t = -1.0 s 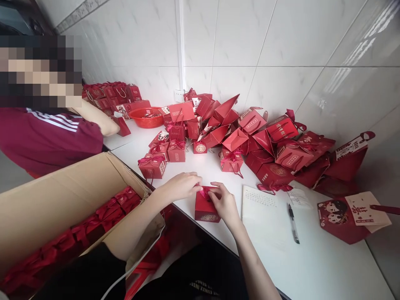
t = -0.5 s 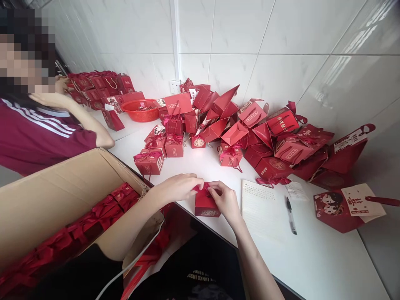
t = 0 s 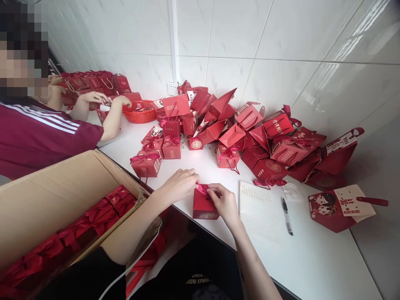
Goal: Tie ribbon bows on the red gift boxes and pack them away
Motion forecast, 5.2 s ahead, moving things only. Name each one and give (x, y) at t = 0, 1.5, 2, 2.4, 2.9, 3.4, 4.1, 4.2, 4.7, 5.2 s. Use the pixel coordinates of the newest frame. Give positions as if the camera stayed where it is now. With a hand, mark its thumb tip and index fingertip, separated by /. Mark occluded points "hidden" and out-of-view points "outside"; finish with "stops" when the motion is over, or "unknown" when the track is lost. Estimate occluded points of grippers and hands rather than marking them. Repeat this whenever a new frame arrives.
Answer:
left hand: (197, 185)/(197, 185) (206, 186)/(207, 190) (206, 196)/(206, 198) (207, 190)/(209, 197) (203, 188)/(206, 199) (204, 189)/(207, 201) (199, 189)/(204, 200) (197, 190)/(202, 201) (200, 196)/(200, 196) (199, 197)/(198, 200)
right hand: (208, 190)/(205, 189) (208, 191)/(212, 191) (210, 191)/(211, 193) (212, 191)/(211, 193) (215, 193)/(211, 192) (213, 197)/(209, 196) (219, 196)/(213, 197) (220, 197)/(215, 198) (222, 196)/(221, 197) (214, 195)/(218, 205)

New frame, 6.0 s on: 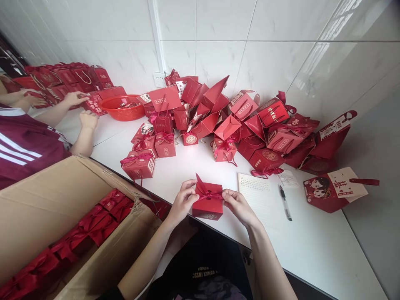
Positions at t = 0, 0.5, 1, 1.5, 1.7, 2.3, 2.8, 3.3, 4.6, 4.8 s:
left hand: (198, 195)/(193, 202) (196, 193)/(192, 202) (207, 196)/(209, 198) (209, 197)/(210, 200) (209, 198)/(210, 200) (210, 197)/(211, 199) (208, 196)/(215, 192) (208, 195)/(214, 190) (206, 195)/(213, 195) (208, 195)/(214, 196)
right hand: (222, 192)/(224, 201) (224, 195)/(227, 203) (204, 178)/(205, 182) (200, 179)/(201, 182) (201, 177)/(201, 180) (222, 182)/(225, 189) (215, 174)/(218, 175) (222, 190)/(227, 196) (212, 193)/(208, 191) (208, 195)/(208, 193)

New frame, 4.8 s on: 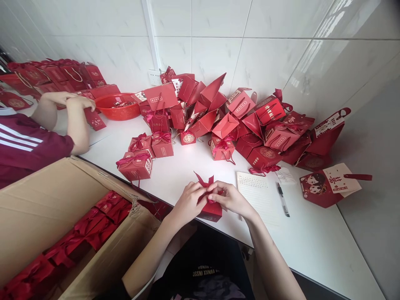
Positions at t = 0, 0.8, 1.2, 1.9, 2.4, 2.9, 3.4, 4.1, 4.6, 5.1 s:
left hand: (207, 195)/(213, 195) (207, 195)/(212, 190) (207, 195)/(212, 190) (207, 195)/(211, 196) (208, 197)/(210, 199) (208, 197)/(210, 200) (208, 198)/(210, 200) (208, 198)/(210, 200) (209, 198)/(211, 200) (199, 193)/(197, 192)
right hand: (208, 195)/(207, 192) (215, 201)/(220, 202) (216, 198)/(220, 204) (215, 178)/(220, 188) (214, 176)/(218, 184) (216, 172)/(219, 173) (202, 176)/(202, 181) (208, 171)/(209, 174) (216, 175)/(218, 183) (228, 185)/(231, 195)

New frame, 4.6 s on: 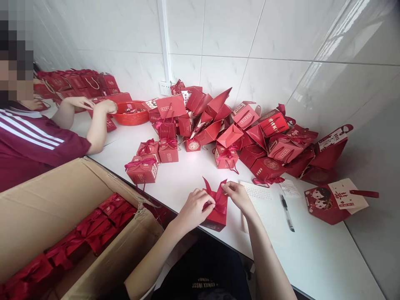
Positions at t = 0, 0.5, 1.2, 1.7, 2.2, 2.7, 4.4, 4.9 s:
red gift box with ribbon bow: (214, 212) (212, 208) (213, 209) (214, 210) (216, 209) (217, 210) (215, 217) (222, 204)
left hand: (212, 205)/(214, 207) (203, 199)/(202, 198) (204, 201)/(195, 211) (203, 200)/(195, 209) (205, 200)/(197, 210) (207, 185)/(209, 186) (216, 197)/(219, 192) (192, 191)/(190, 200)
right hand: (220, 182)/(222, 191) (232, 193)/(234, 203) (220, 206)/(229, 218) (224, 204)/(232, 218) (229, 204)/(236, 217) (229, 185)/(226, 191) (220, 230)/(235, 212) (242, 213)/(246, 205)

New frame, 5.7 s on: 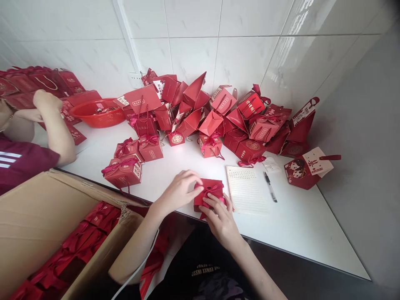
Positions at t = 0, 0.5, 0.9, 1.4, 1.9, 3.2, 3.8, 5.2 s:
left hand: (201, 188)/(201, 189) (208, 193)/(208, 193) (208, 193)/(209, 193) (209, 193)/(209, 193) (210, 193)/(210, 193) (210, 192)/(210, 194) (210, 192)/(210, 194) (200, 186)/(197, 191)
right hand: (209, 212)/(199, 208) (207, 215)/(200, 215) (193, 229)/(191, 226) (225, 196)/(230, 209) (224, 206)/(229, 218) (193, 221)/(192, 221) (217, 218)/(216, 208) (216, 186)/(220, 196)

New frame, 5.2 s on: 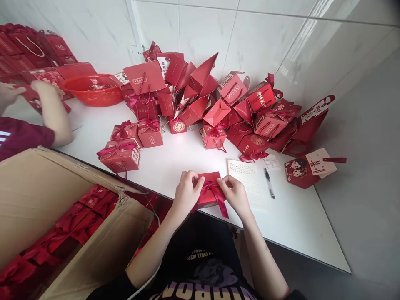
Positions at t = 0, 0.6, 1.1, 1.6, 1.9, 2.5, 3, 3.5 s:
left hand: (202, 177)/(198, 182) (197, 179)/(196, 188) (195, 177)/(195, 184) (205, 187)/(196, 169) (201, 193)/(194, 170) (211, 185)/(212, 186) (214, 186)/(214, 186) (213, 187)/(214, 189)
right hand: (218, 178)/(221, 188) (224, 179)/(224, 189) (232, 179)/(229, 184) (227, 189)/(219, 176) (226, 188)/(221, 176) (200, 203)/(193, 200) (211, 212)/(208, 214) (209, 211)/(207, 215)

